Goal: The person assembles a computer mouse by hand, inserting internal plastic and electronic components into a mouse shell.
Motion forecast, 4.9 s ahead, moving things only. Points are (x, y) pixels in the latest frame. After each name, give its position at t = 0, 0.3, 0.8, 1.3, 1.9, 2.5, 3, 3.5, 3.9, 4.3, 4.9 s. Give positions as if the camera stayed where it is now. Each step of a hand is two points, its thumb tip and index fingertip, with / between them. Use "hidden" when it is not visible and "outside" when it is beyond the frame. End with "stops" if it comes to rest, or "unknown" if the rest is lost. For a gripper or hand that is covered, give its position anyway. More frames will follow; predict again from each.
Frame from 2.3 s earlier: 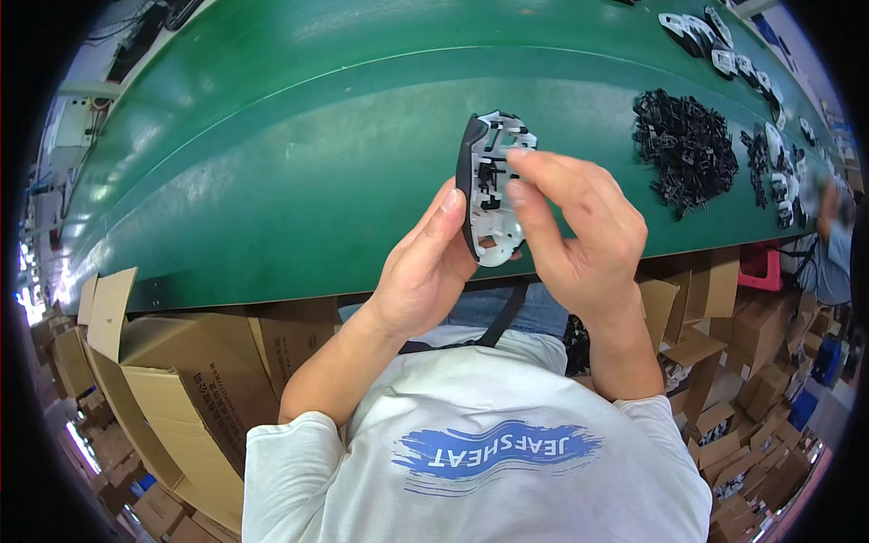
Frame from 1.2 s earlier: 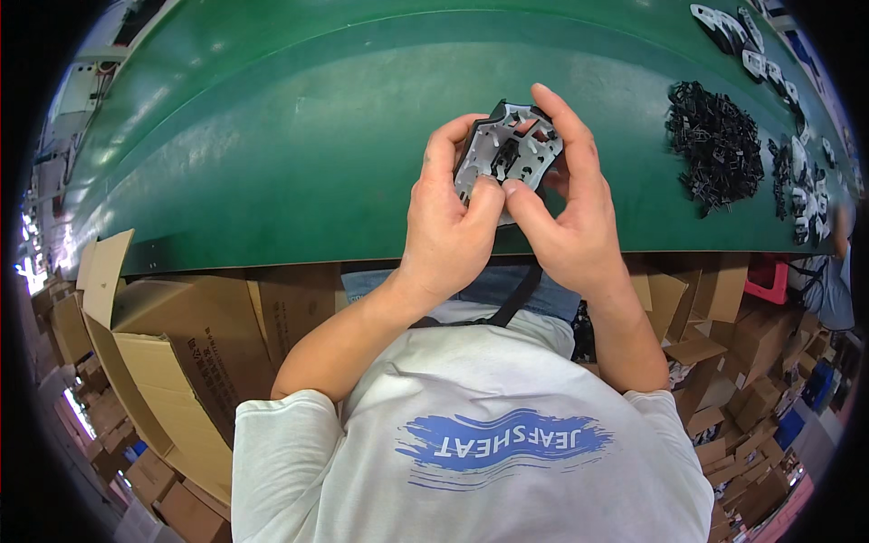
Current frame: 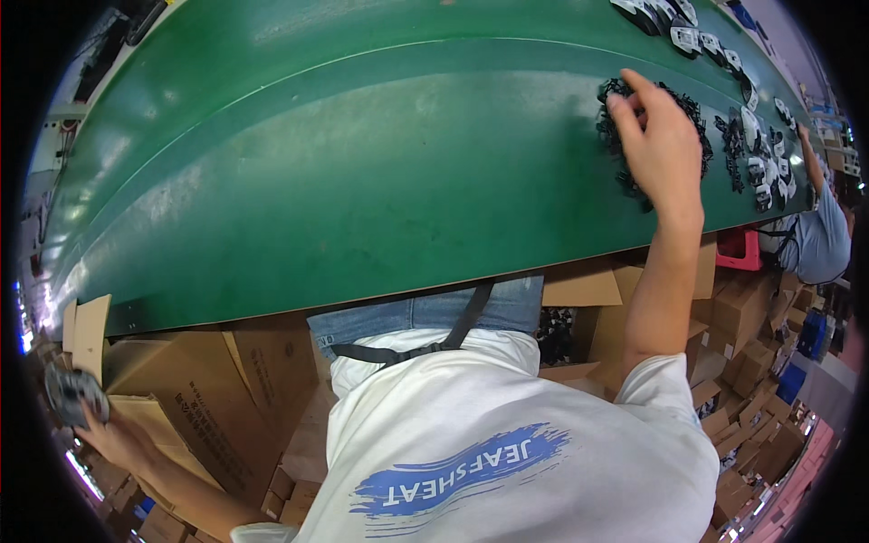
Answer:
white and black mouse shell: (76, 395) (126, 434) hidden hidden hidden hidden hidden hidden hidden hidden hidden
white and black mouse shell: hidden hidden outside outside (383, 147) (430, 172) (442, 200) (448, 207) (459, 217) (447, 199) (424, 204)
small black plastic bracket: hidden hidden (518, 148) (524, 163) (530, 141) (490, 211) (455, 198) (446, 202) (455, 210) (450, 194) (428, 200)
left hand: (87, 398)/(75, 399) (127, 442)/(132, 436) (136, 62)/(133, 38) outside (346, 170)/(362, 137) (363, 191)/(422, 163) (381, 210)/(441, 191) (406, 214)/(449, 189) (388, 217)/(455, 198) (442, 227)/(438, 172) (412, 218)/(406, 172)
right hand: (613, 103)/(623, 82) (596, 96)/(599, 80) (526, 165)/(530, 151) (534, 175)/(542, 162) (538, 156)/(537, 145) (502, 218)/(505, 205) (472, 201)/(483, 200) (467, 209)/(470, 190) (491, 211)/(497, 146) (477, 192)/(484, 131) (447, 215)/(452, 133)

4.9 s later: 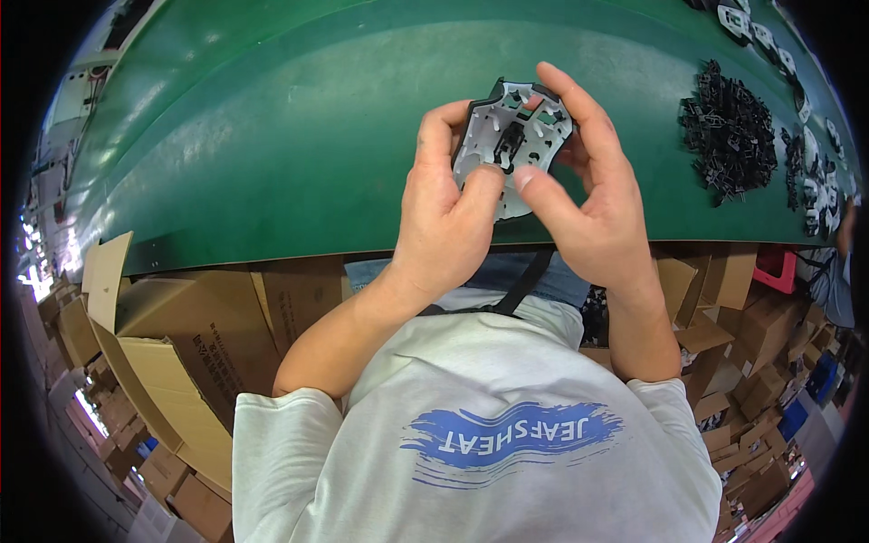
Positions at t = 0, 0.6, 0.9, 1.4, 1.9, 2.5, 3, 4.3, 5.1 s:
white and black mouse shell: (511, 147) (509, 155) (447, 163) (115, 388) hidden hidden hidden hidden hidden
small black plastic bracket: (509, 145) (504, 154) (447, 148) hidden hidden hidden hidden hidden hidden
white and black mouse shell: outside outside outside outside outside (623, 11) (479, 74) (493, 117) (523, 167)
small black plastic bracket: hidden hidden hidden hidden (652, 93) (623, 133) (624, 146) hidden (530, 161)
left hand: (487, 163)/(484, 112) (485, 174)/(485, 125) (421, 181)/(403, 125) (116, 378)/(115, 377) (61, 254)/(50, 250) outside (412, 22)/(489, 31) (429, 93)/(499, 86) (480, 134)/(534, 130)
right hand: (530, 164)/(546, 76) (523, 171)/(541, 75) (524, 200)/(542, 90) (698, 106)/(702, 94) (653, 119)/(661, 105) (647, 144)/(653, 125) (619, 156)/(627, 142) (532, 191)/(532, 168) (550, 164)/(562, 99)

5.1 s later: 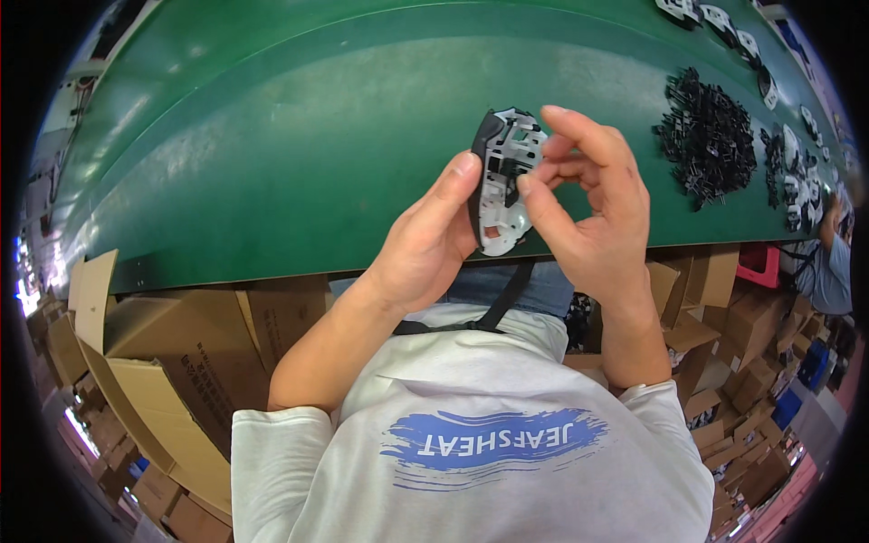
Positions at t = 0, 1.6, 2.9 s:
white and black mouse shell: (505, 181) (510, 181) (340, 183)
small black plastic bracket: (512, 176) (510, 177) (344, 175)
left hand: (463, 150)/(515, 144) (495, 199)/(499, 147) (319, 214)/(309, 162)
right hand: (531, 178)/(543, 115) (534, 179)/(547, 115) (573, 170)/(575, 94)

